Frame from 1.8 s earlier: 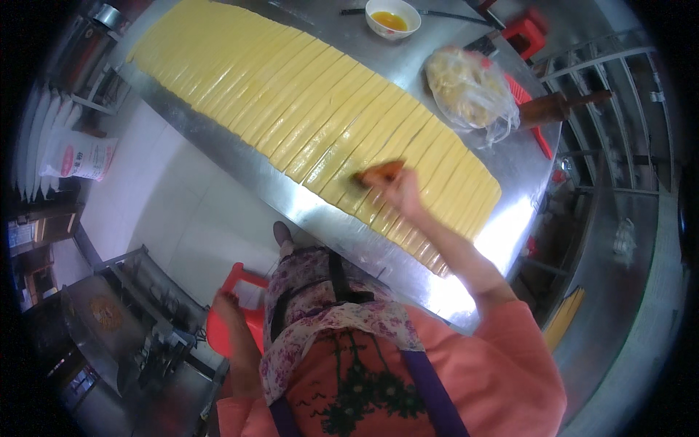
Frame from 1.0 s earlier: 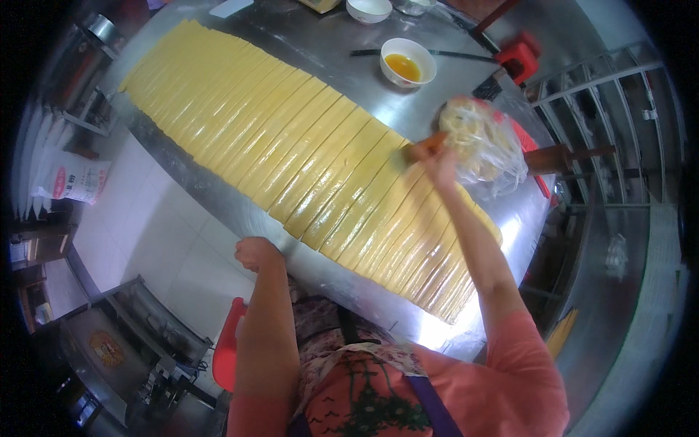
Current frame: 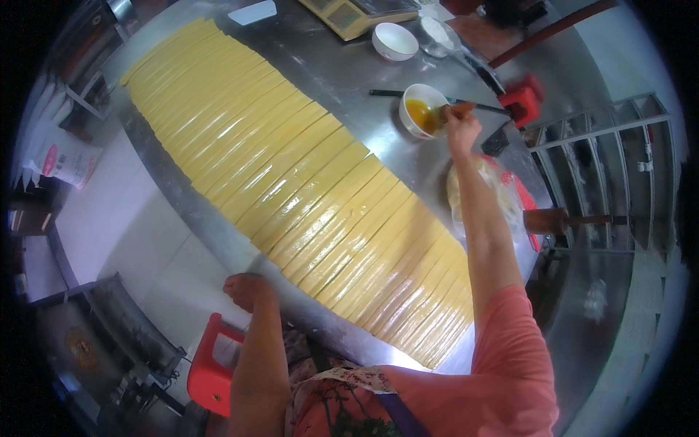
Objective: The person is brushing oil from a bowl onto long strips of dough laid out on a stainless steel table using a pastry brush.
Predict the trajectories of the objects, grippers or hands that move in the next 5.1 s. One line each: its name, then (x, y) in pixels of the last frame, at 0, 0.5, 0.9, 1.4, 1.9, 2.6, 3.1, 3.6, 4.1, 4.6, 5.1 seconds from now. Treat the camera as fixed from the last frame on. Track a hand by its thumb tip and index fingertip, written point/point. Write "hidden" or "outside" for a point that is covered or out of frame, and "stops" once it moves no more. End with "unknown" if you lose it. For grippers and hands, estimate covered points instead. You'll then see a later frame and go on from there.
orange-handled pastry brush: (451, 111) (462, 112) (462, 129) (331, 245) (350, 233) (368, 283) (390, 276) (344, 278) (334, 185) (348, 143) (360, 171)
left hand: (231, 276)/(234, 283) (228, 278)/(234, 282) (229, 278)/(238, 280) (229, 277)/(240, 279) (232, 275)/(241, 278) (237, 269)/(242, 273) (238, 268)/(244, 273) (240, 277)/(238, 274) (175, 326)/(170, 323) (150, 318)/(148, 315) (134, 236)/(133, 233)
right hand: (449, 107)/(453, 111) (456, 109)/(461, 109) (458, 136)/(456, 134) (335, 243)/(334, 240) (348, 236)/(349, 232) (377, 277)/(377, 272) (387, 279)/(388, 276) (338, 275)/(344, 272) (319, 186)/(323, 184) (341, 155)/(343, 150) (349, 178)/(349, 172)

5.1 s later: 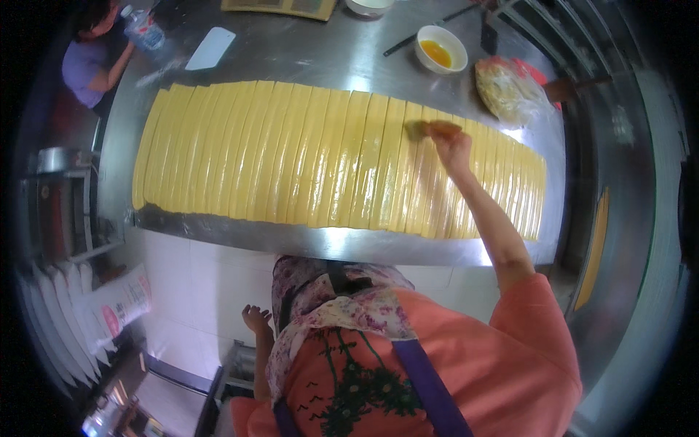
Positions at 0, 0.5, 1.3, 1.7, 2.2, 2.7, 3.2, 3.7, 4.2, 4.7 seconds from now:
orange-handled pastry brush: (433, 129) (373, 197) (384, 120) (367, 110) (325, 200) (346, 185) (385, 156) (304, 183) (225, 178) (182, 173)
left hand: (254, 306)/(249, 303) (215, 287)/(214, 283) (226, 291)/(226, 288) (236, 306)/(235, 304) (224, 291)/(225, 287) (222, 292)/(223, 290) (226, 293)/(226, 290) (228, 294)/(227, 291) (222, 297)/(223, 295) (190, 275)/(190, 272)
right hand: (428, 139)/(424, 134) (379, 196)/(379, 193) (384, 129)/(385, 131) (373, 112)/(368, 108) (329, 206)/(330, 201) (353, 187)/(353, 182) (382, 163)/(385, 159) (316, 182)/(319, 176) (244, 168)/(248, 160) (203, 160)/(207, 156)

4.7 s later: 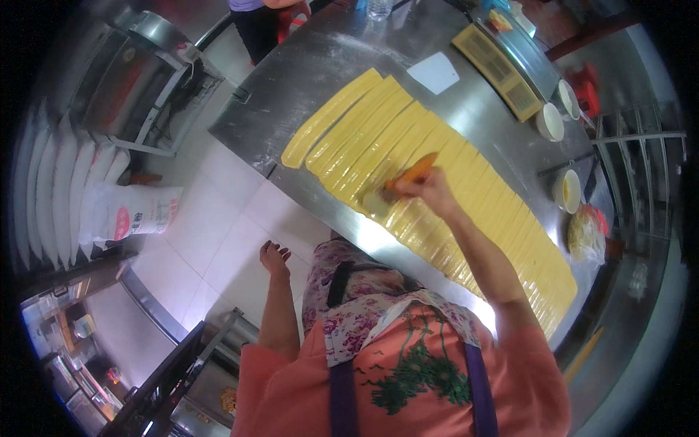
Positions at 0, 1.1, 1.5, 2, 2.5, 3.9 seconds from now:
orange-handled pastry brush: (402, 181) (443, 106) (544, 227) (579, 212) stops
clear plastic bag of dough scraps: (587, 236) (587, 236) (587, 236) (587, 236) (584, 237) (602, 255)
left hand: (272, 244)/(270, 240) (284, 163)/(280, 156) (268, 189)/(256, 177) (367, 230)/(356, 220) (363, 217)/(351, 206) (529, 326)/(534, 317)
right hand: (409, 177)/(409, 173) (440, 105)/(441, 111) (538, 222)/(534, 225) (571, 204)/(568, 210) (560, 236)/(577, 245) (543, 332)/(541, 331)

